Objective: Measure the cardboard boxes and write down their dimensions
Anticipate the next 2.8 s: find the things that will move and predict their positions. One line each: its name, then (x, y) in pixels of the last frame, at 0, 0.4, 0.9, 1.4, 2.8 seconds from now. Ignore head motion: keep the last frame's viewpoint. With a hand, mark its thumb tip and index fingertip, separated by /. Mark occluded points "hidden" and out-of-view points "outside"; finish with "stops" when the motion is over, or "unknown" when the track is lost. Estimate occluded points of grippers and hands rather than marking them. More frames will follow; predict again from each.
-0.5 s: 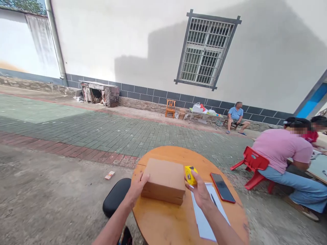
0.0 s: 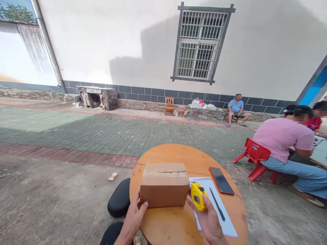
yellow tape measure: (199, 197) (211, 216) (210, 223) (208, 231) (203, 165)
left hand: (148, 199)/(145, 185) (142, 209)/(137, 198) unknown
right hand: (203, 193)/(198, 184) (219, 215)/(204, 204) unknown

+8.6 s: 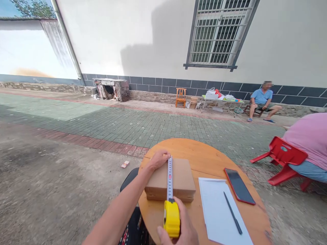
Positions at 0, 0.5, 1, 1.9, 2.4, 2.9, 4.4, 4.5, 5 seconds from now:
yellow tape measure: (172, 218) (179, 182) (172, 170) (166, 165) stops
black pen: (232, 212) (232, 212) (232, 212) (231, 207) (243, 209) (240, 211) outside outside (272, 243)
white paper sheets: (224, 211) (224, 211) (224, 211) (224, 211) (224, 211) (224, 221) (229, 232) (227, 230) (221, 222)
left hand: (172, 155)/(169, 156) (155, 177)/(156, 174) unknown
right hand: (165, 228)/(175, 199) (182, 193)/(175, 173) (178, 182)/(177, 166) (236, 216)/(235, 214) (253, 221)/(246, 218) (247, 225)/(243, 227) outside outside (250, 223)/(244, 223)

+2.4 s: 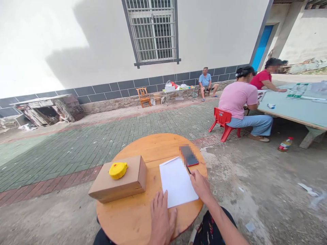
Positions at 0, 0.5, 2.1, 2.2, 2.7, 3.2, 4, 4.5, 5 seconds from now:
black pen: (188, 170) (185, 173) (227, 213) (219, 207) (198, 183) (189, 176) (187, 177) stops
white paper sheets: (177, 182) (176, 187) (176, 193) (175, 192) (172, 189) stops
left hand: (171, 209)/(167, 193) (166, 219)/(163, 199) (173, 203)/(177, 193) (175, 219)/(179, 207) (179, 212)/(181, 203) (180, 202)/(183, 197) (180, 200)/(183, 193) stops
right hand: (193, 175)/(191, 176) (190, 180)/(188, 183) (217, 206)/(212, 204) (212, 203)/(208, 200) (186, 178)/(186, 180) (179, 176)/(180, 179) stops

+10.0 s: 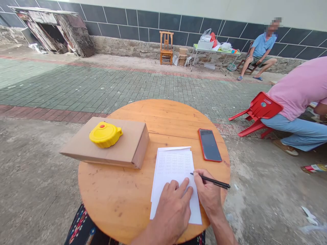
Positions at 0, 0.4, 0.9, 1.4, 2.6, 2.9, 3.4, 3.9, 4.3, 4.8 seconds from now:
black pen: (210, 180) (211, 180) (214, 181) (212, 180) (211, 179) (200, 180) (189, 176) stops
left hand: (184, 202)/(193, 190) (184, 203)/(193, 190) (183, 202)/(192, 190) (184, 202)/(193, 190) (183, 201)/(192, 193) (183, 200)/(190, 197) (180, 208)/(184, 210) (154, 224)/(160, 209) (166, 217)/(167, 194) (103, 220)/(98, 201)
right hand: (196, 172)/(193, 175) (196, 172)/(193, 176) (199, 172)/(197, 176) (197, 171)/(195, 175) (201, 168)/(200, 163) (198, 173)/(194, 161) (202, 173)/(192, 164) (204, 171)/(201, 160) (206, 171)/(205, 160) (206, 169)/(204, 161)

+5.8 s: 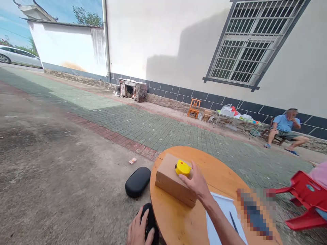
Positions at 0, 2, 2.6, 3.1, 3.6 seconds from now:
yellow tape measure: (183, 168) outside (239, 200) (246, 206) (247, 210)
right hand: (181, 175)/(187, 162) outside (237, 198)/(233, 200) (246, 204)/(238, 202) (247, 206)/(239, 206)

